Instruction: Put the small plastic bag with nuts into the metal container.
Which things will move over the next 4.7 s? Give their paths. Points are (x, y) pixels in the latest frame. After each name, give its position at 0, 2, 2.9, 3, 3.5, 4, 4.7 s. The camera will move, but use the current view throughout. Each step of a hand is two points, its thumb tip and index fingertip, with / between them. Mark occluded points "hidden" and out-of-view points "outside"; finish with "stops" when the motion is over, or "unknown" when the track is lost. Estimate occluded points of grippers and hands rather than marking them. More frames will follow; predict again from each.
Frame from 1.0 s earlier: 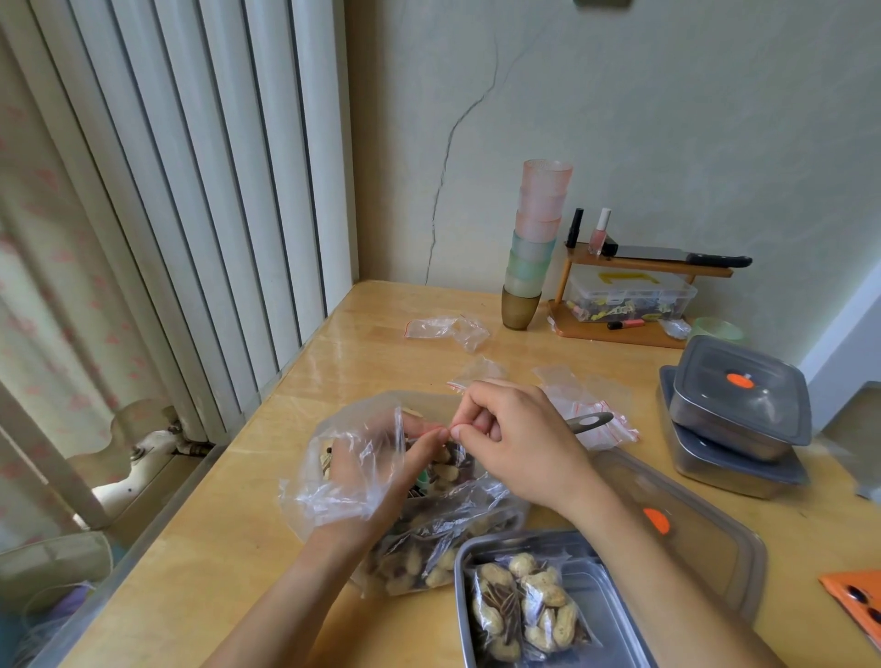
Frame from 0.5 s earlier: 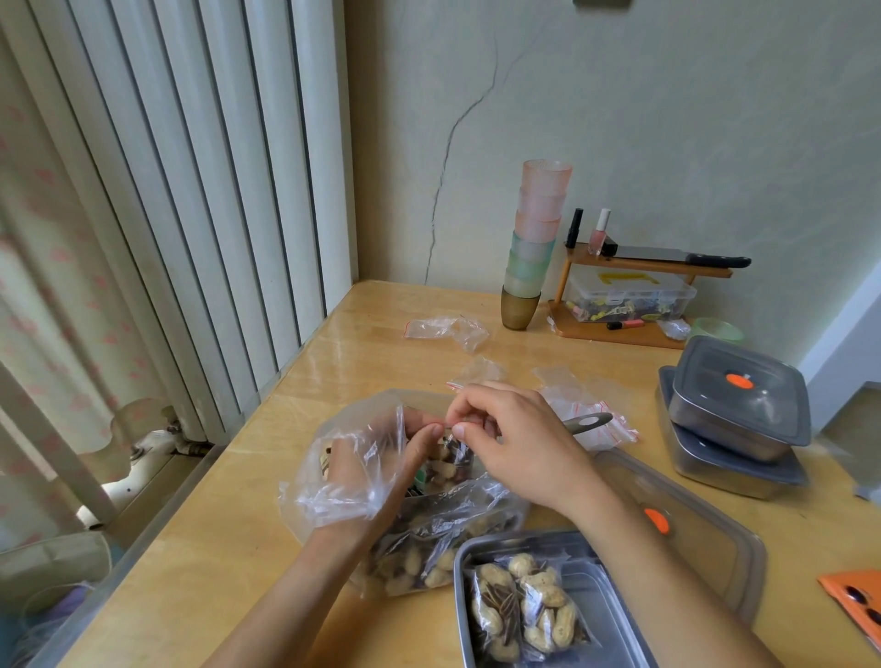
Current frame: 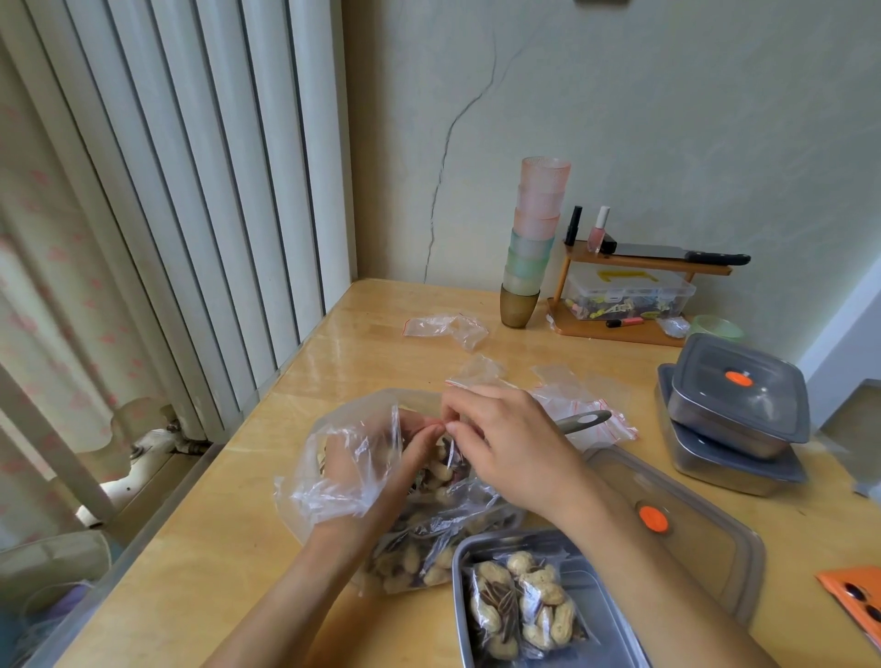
small zip bag packed with peanuts and seeds: (440, 461) (448, 419) (603, 576) (599, 579) (586, 589) stops
large plastic bag of peanuts and seeds: (407, 503) (407, 503) (407, 503) (407, 503) (407, 503) (407, 503) (403, 474)
left hand: (443, 428)/(469, 453) (473, 455)/(436, 416) (563, 613)/(551, 560) (576, 642)/(549, 555) (566, 640)/(545, 535) (490, 496)/(485, 505) (447, 498)/(440, 527)
right hand: (451, 423)/(454, 433) (461, 411)/(459, 393) (616, 576)/(624, 559) (611, 583)/(617, 565) (587, 577)/(608, 581) (597, 420)/(594, 446) (538, 424)/(529, 418)

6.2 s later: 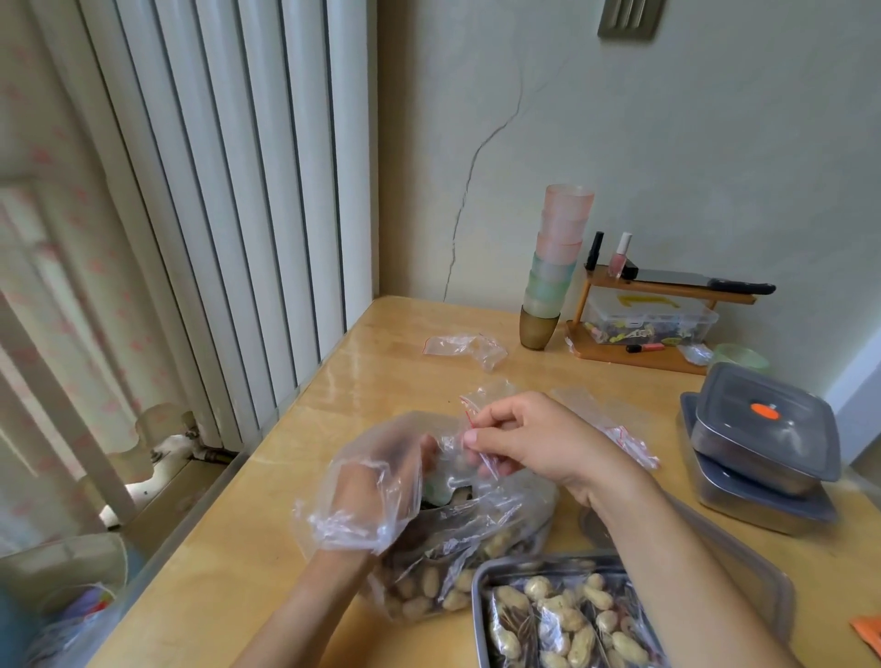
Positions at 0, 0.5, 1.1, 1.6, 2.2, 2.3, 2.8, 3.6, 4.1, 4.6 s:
small clear zip bag: (475, 448) (470, 496) (468, 480) (468, 473) (456, 473) (456, 473) (447, 478) (450, 468) (446, 485) (422, 495)
left hand: (382, 482)/(385, 487) (398, 414)/(423, 451) (462, 459)/(460, 437) (472, 464)/(466, 422) (451, 448)/(461, 461) (449, 446)/(459, 464) (439, 447)/(442, 472) (432, 461)/(427, 484) (435, 449)/(416, 485) (417, 450)/(409, 481)
right hand: (468, 437)/(465, 447) (464, 491)/(470, 507) (471, 463)/(468, 474) (456, 444)/(467, 457) (460, 453)/(454, 461) (457, 454)/(453, 465) (445, 458)/(452, 462) (478, 446)/(476, 437) (457, 439)/(442, 454) (427, 496)/(430, 496)

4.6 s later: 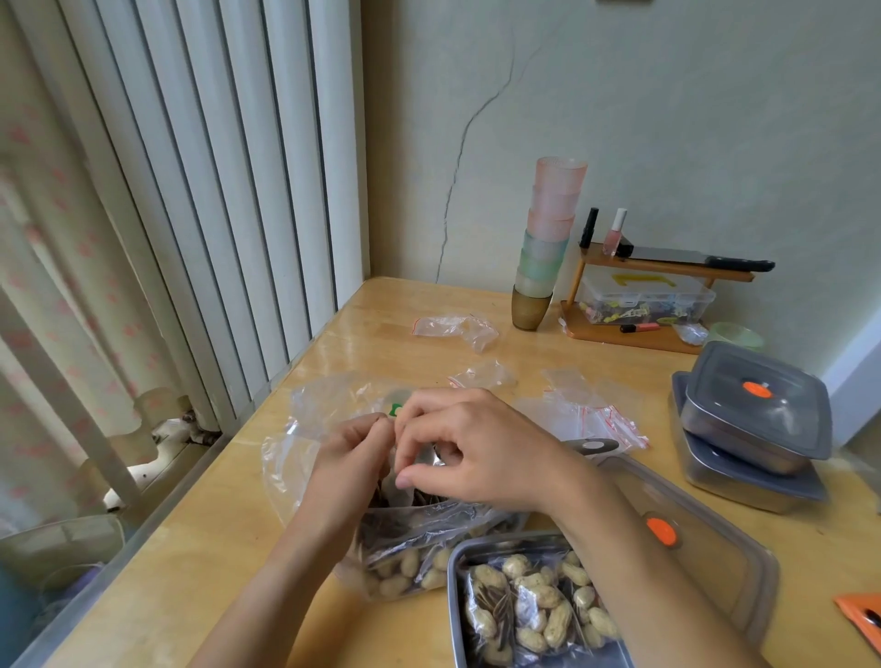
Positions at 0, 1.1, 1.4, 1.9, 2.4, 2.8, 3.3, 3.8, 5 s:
small clear zip bag: (399, 475) (415, 453) (415, 445) (404, 440) (388, 429) (376, 429) (365, 386) (366, 410) (372, 439)
metal spoon: (588, 448) (588, 448) (545, 451) (496, 454) (432, 413) (461, 422) (496, 410) (514, 424) (426, 425)
large plastic bag of peanuts and seeds: (401, 496) (401, 496) (401, 496) (401, 496) (401, 496) (392, 491) (408, 466) (404, 462) (375, 480)
left hand: (395, 430)/(389, 461) (463, 461)/(436, 432) (451, 454)/(429, 438) (433, 448)/(413, 434) (415, 435)/(392, 427) (402, 441)/(382, 422) (342, 390)/(339, 403) (353, 416)/(337, 424) (372, 481)/(373, 415)
right hand: (404, 475)/(406, 475) (413, 444)/(402, 431) (443, 408)/(435, 415) (561, 459)/(572, 457) (411, 419)/(414, 440) (441, 421)/(450, 453) (485, 403)/(485, 409) (504, 400)/(522, 438) (423, 405)/(435, 427)

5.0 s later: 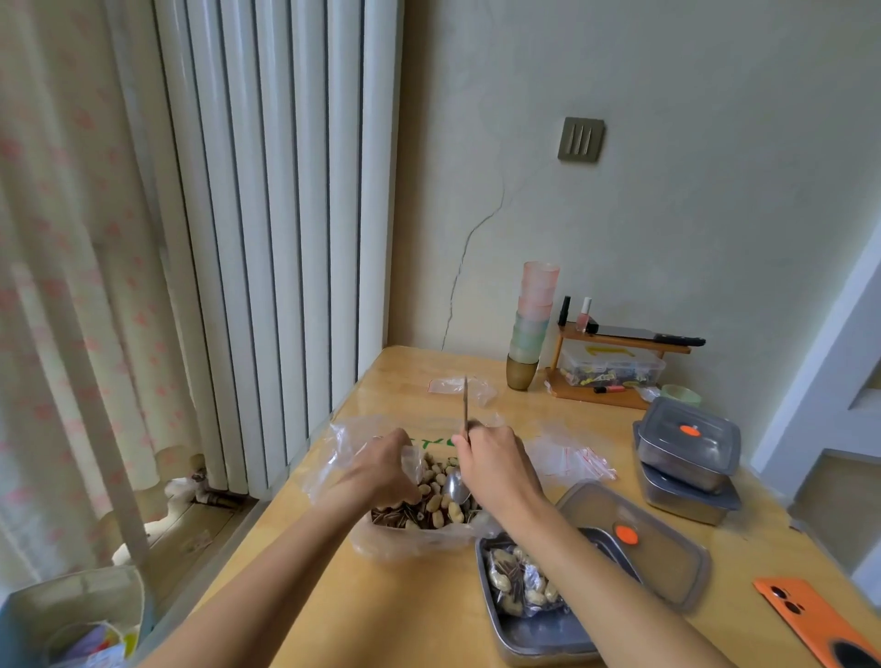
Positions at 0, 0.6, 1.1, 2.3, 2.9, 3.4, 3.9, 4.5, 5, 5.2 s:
small clear zip bag: (412, 463) (424, 476) (414, 474) (431, 468) (433, 468) (443, 465) (434, 471) (410, 461) (404, 473) (401, 473)
metal spoon: (465, 435) (485, 443) (487, 443) (508, 423) (484, 410) (466, 402) (461, 416) (478, 441) (477, 451) (470, 454)
left hand: (413, 494)/(411, 446) (437, 506)/(421, 461) (421, 497)/(406, 479) (455, 487)/(417, 489) (455, 483)/(427, 470) (463, 471)/(437, 461) (459, 472)/(436, 456) (416, 464)/(405, 455) (395, 474)/(389, 468) (397, 469)/(381, 460)
right hand: (456, 430)/(463, 447) (495, 414)/(481, 447) (496, 420)/(491, 455) (529, 393)/(514, 419) (483, 382)/(484, 414) (461, 383)/(466, 394) (461, 381)/(465, 395) (472, 407)/(482, 438) (479, 415)/(484, 455) (476, 420)/(473, 453)

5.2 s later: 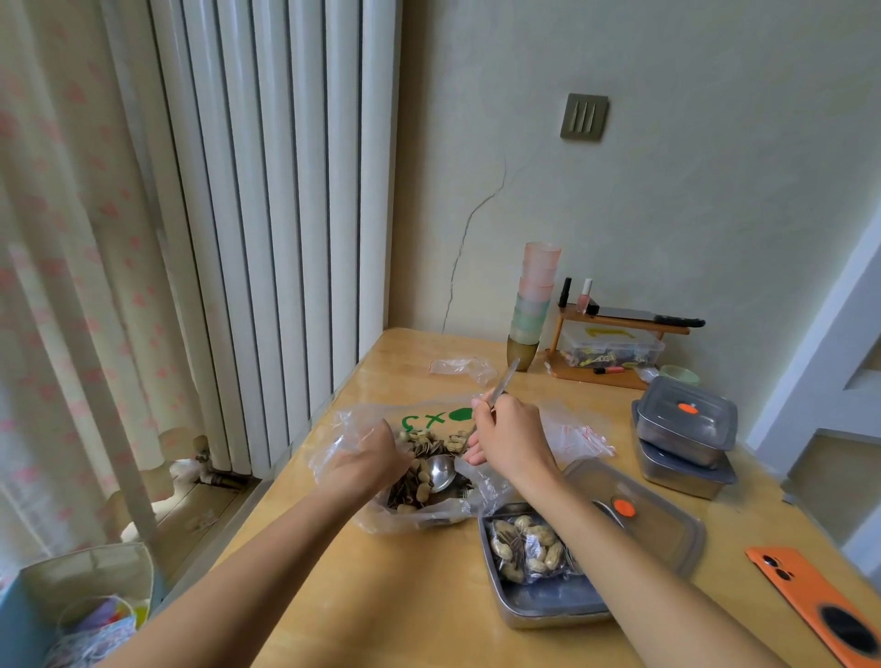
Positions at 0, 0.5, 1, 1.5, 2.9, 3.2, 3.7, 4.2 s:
small clear zip bag: (405, 449) (408, 442) (438, 447) (440, 445) (413, 422) (412, 428) (416, 433) (435, 443)
metal spoon: (474, 428) (494, 428) (514, 392) (465, 400) (510, 414) (511, 409) (500, 428) (526, 394)
left hand: (401, 445)/(385, 436) (408, 450)/(397, 436) (443, 453)/(428, 434) (451, 455)/(432, 433) (417, 421)/(405, 405) (417, 430)/(405, 414) (424, 435)/(409, 415) (436, 456)/(421, 422)
right hand: (479, 396)/(475, 428) (506, 409)/(492, 429) (534, 359)/(518, 388) (455, 387)/(463, 404) (502, 394)/(501, 422) (499, 398)/(497, 418) (506, 421)/(499, 426) (551, 367)/(527, 389)

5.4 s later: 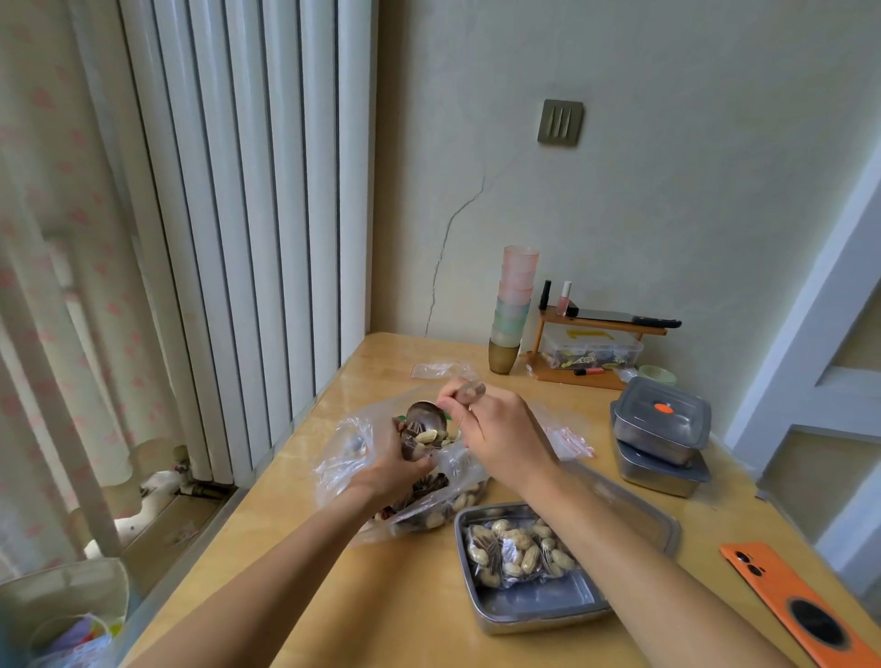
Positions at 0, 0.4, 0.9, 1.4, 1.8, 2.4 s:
metal spoon: (447, 409) (451, 401) (452, 399) (480, 422) (480, 429) (488, 434)
left hand: (434, 457)/(411, 437) (434, 447)/(406, 425) (435, 449)/(414, 417) (425, 452)/(410, 411) (426, 443)/(410, 405) (446, 461)/(439, 443)
right hand: (446, 392)/(449, 405) (457, 378)/(456, 393) (461, 376)/(459, 399) (494, 398)/(484, 419) (501, 405)/(489, 419) (502, 414)/(498, 432)

